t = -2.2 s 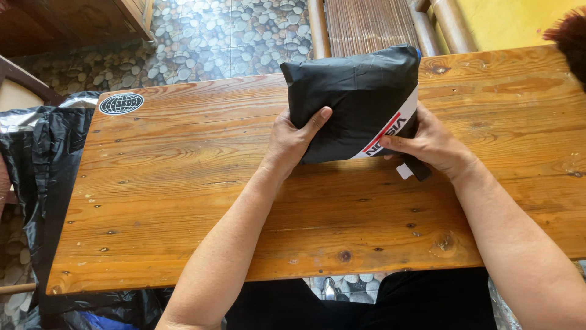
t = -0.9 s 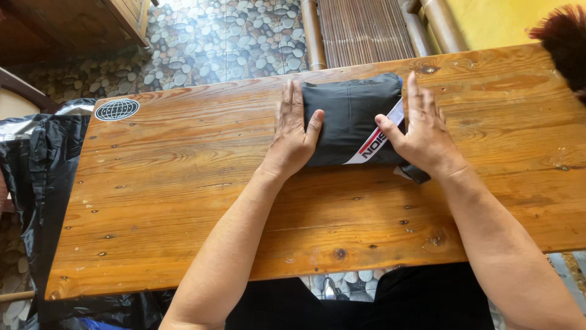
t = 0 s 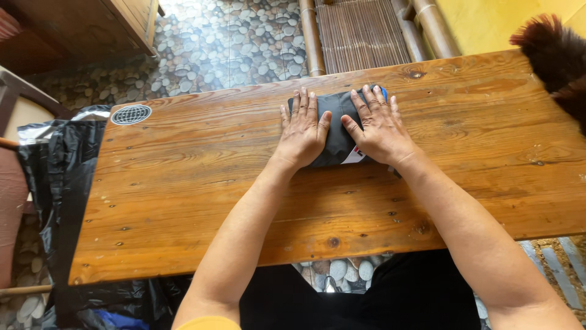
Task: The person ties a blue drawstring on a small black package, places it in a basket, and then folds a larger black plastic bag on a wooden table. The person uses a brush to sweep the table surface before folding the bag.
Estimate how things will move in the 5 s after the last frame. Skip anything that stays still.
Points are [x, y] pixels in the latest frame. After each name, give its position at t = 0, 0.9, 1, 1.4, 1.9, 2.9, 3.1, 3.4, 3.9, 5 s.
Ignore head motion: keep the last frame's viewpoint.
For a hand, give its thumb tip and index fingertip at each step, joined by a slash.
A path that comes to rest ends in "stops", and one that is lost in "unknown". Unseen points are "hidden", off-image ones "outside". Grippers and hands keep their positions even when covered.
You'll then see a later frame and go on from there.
small black pouch with VISION label: [339, 128] [354, 144] [352, 141] [351, 141] [356, 147] [432, 193] [504, 232] outside outside outside
left hand: [331, 113]/[312, 95] [319, 187]/[326, 159] [328, 162]/[329, 130] [346, 137]/[337, 111] [349, 159]/[337, 118] [406, 190]/[392, 195] [461, 219]/[455, 233] outside outside outside
right hand: [342, 119]/[352, 94] [394, 181]/[384, 149] [379, 153]/[371, 124] [349, 132]/[352, 106] [369, 137]/[361, 111] [488, 167]/[480, 182] [569, 197]/[559, 215] outside outside outside

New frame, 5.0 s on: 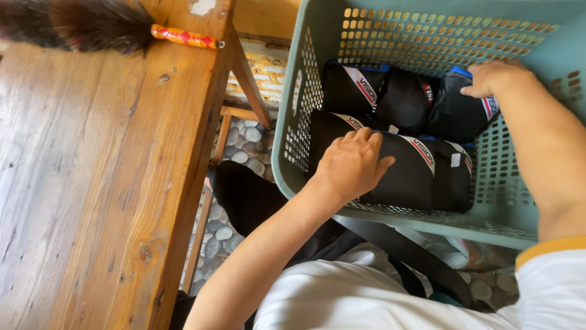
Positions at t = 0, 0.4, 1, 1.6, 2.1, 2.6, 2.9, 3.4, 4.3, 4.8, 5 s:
left hand: [393, 162]/[376, 149] [366, 149]/[351, 136] outside outside outside outside outside outside outside outside outside
right hand: [461, 91]/[473, 69] [403, 80]/[406, 64] outside/[105, 315] outside outside outside outside outside outside outside outside

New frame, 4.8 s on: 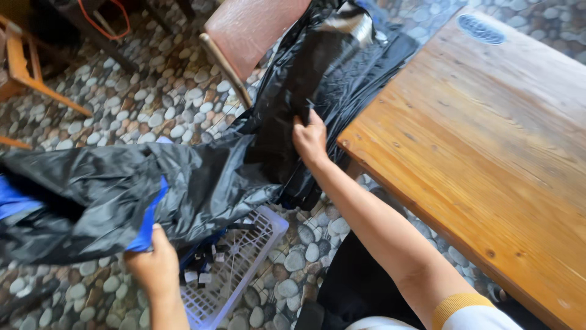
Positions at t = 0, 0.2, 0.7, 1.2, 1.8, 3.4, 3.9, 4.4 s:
large black plastic bag with blue and silver trim: [233, 165] [241, 153] [523, 159] outside outside outside outside outside
left hand: [152, 226]/[146, 219] [133, 221]/[121, 214] [360, 144]/[351, 132] [492, 173]/[461, 198] outside/[564, 86] [555, 103]/outside [570, 100]/outside [495, 114]/[459, 74]
right hand: [298, 117]/[295, 114] [314, 96]/[309, 90] outside outside outside outside outside unknown

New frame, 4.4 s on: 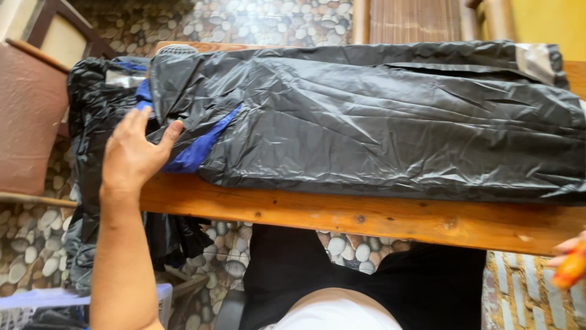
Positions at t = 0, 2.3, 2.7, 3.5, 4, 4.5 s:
large black plastic bag with blue and silver trim: [353, 124] [360, 133] [350, 128] [337, 130] [341, 146] [347, 148]
left hand: [179, 124]/[148, 107] [215, 188]/[241, 154] [235, 186]/[249, 151] [213, 179]/[239, 159] [206, 209]/[229, 169] [199, 194]/[226, 173]

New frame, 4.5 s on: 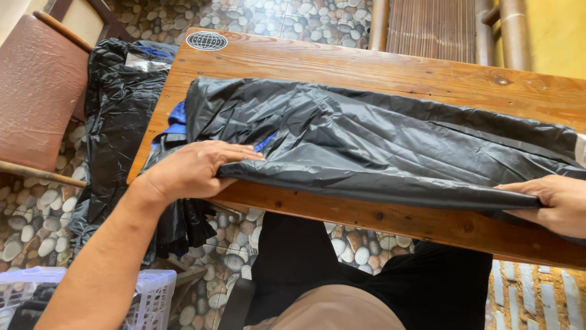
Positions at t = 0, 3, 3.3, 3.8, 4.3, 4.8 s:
large black plastic bag with blue and silver trim: [371, 147] [390, 134] [384, 129] stops
left hand: [232, 176]/[260, 158] [243, 100]/[225, 92] [249, 99]/[224, 95] [252, 86]/[236, 73] [339, 131]/[336, 93] [335, 132]/[332, 97]

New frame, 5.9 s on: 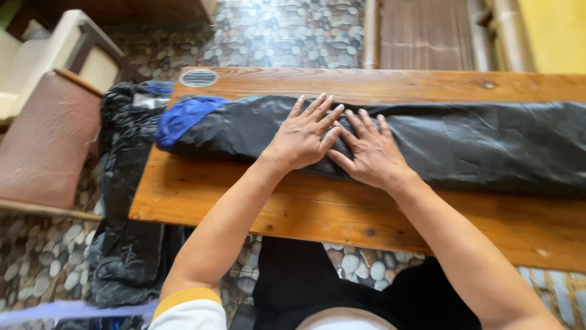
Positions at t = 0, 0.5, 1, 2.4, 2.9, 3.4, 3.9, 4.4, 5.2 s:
large black plastic bag with blue and silver trim: [385, 142] [375, 148] [377, 144] [373, 143] [366, 141] [358, 141] [357, 141] [366, 137] [375, 141]
left hand: [334, 130]/[338, 108] [344, 137]/[337, 113] [345, 137]/[339, 111] [273, 137]/[262, 112] [223, 135]/[210, 114] [223, 136]/[212, 114] [177, 147]/[172, 155] [221, 140]/[202, 135] [232, 149]/[212, 117]
right hand: [329, 155]/[333, 125] [446, 145]/[458, 121] [534, 147]/[553, 127] [268, 142]/[276, 117] [272, 149]/[278, 124] [223, 147]/[225, 126] [223, 148]/[224, 126] [224, 148]/[225, 126] [235, 123]/[228, 109]

